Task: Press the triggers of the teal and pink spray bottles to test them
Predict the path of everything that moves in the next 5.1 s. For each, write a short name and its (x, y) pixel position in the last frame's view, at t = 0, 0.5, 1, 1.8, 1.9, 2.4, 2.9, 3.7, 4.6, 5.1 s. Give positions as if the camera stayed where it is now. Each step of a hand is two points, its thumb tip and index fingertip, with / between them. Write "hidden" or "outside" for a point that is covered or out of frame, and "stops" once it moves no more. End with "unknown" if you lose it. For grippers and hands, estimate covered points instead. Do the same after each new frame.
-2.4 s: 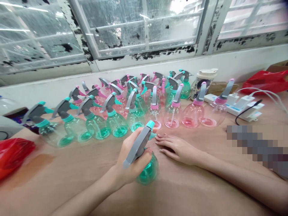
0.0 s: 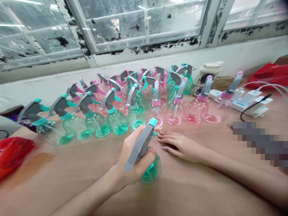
teal spray bottle with grey trigger head: (147, 158) (147, 158) (147, 158) (147, 158) (147, 158) (147, 158) (149, 159) (142, 167) (21, 201) (15, 160)
left hand: (152, 149)/(159, 137) (151, 148)/(154, 141) (154, 148)/(157, 138) (153, 146)/(159, 133) (154, 147)/(159, 133) (154, 145)/(157, 139) (156, 146)/(160, 136) (150, 165)/(143, 157) (22, 200)/(24, 184) (18, 155)/(10, 150)
right hand: (164, 149)/(157, 142) (164, 149)/(157, 142) (164, 149)/(157, 142) (165, 148)/(156, 142) (165, 148)/(156, 142) (164, 149)/(156, 142) (164, 149)/(156, 142) (164, 150)/(157, 144) (122, 186)/(119, 176) (76, 202)/(74, 192)

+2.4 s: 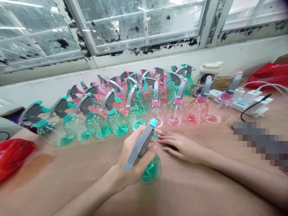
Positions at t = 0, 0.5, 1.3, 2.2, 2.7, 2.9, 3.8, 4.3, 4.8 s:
teal spray bottle with grey trigger head: (147, 159) (149, 161) (142, 168) (25, 200) (19, 161) (26, 150) (25, 137) stops
teal spray bottle with grey trigger head: (50, 129) (50, 129) (50, 129) (50, 129) (50, 129) (50, 129) (55, 136) (44, 160) (132, 170)
left hand: (154, 146)/(157, 140) (156, 147)/(159, 137) (150, 166)/(144, 158) (23, 201)/(25, 186) (19, 157)/(11, 152) (26, 147)/(20, 141) (55, 131)/(47, 128) (49, 152)/(39, 151) (141, 169)/(126, 160)
right hand: (165, 150)/(156, 143) (165, 150)/(157, 143) (165, 150)/(157, 145) (122, 187)/(119, 177) (77, 204)/(75, 193) (78, 200)/(74, 192) (88, 209)/(82, 197) (103, 208)/(98, 193) (140, 204)/(137, 150)

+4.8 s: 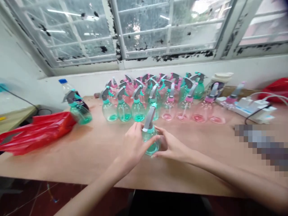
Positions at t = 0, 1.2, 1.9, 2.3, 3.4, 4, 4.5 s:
teal spray bottle with grey trigger head: (150, 137) (162, 125) stops
left hand: (157, 135)/(147, 129) (170, 114)/(171, 108) (169, 116)/(171, 112) (168, 114)/(170, 111) (169, 116)/(172, 112) (169, 115)/(170, 112) (170, 114)/(168, 116)
right hand: (153, 157)/(154, 127) (176, 130)/(172, 126) (176, 131)/(172, 124) stops

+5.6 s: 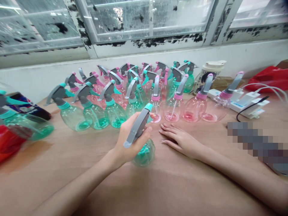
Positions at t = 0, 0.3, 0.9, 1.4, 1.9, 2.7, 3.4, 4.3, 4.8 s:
teal spray bottle with grey trigger head: (142, 143) (141, 143) (142, 143) (142, 143) (141, 145) (141, 145) (69, 162) (42, 131) (47, 125)
teal spray bottle with grey trigger head: (71, 112) (71, 112) (71, 112) (71, 112) (71, 112) (71, 112) (71, 112) (71, 112) (69, 119)
left hand: (152, 127)/(152, 120) (152, 128)/(151, 128) (152, 128)/(154, 121) (152, 128)/(155, 121) (152, 128)/(150, 130) (152, 138)/(144, 120) (75, 160)/(68, 151) (47, 127)/(40, 121) (51, 121)/(42, 115)

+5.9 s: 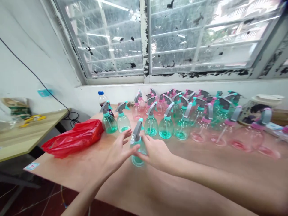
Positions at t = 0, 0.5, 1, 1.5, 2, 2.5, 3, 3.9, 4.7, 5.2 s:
teal spray bottle with grey trigger head: (138, 148) (181, 165) (203, 155) (203, 152) stops
left hand: (139, 143)/(132, 129) (195, 152)/(191, 140) (213, 145)/(217, 135) (214, 144)/(217, 138) (213, 142)/(215, 136) (214, 142)/(216, 136) (214, 144)/(216, 136) (212, 142)/(214, 140) (215, 144)/(218, 136) (218, 151)/(218, 138)
right hand: (135, 152)/(139, 141) (179, 180)/(180, 159) (211, 157)/(205, 149) (209, 156)/(202, 148) (210, 156)/(202, 148) stops

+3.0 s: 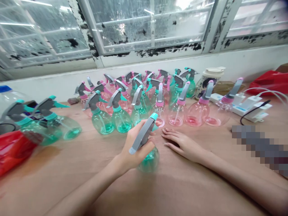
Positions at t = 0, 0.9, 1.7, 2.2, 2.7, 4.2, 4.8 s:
left hand: (154, 140)/(157, 129) (152, 139)/(155, 134) (155, 140)/(160, 128) (159, 146)/(160, 131) (161, 145)/(161, 123) (157, 140)/(162, 123) (156, 140)/(159, 123)

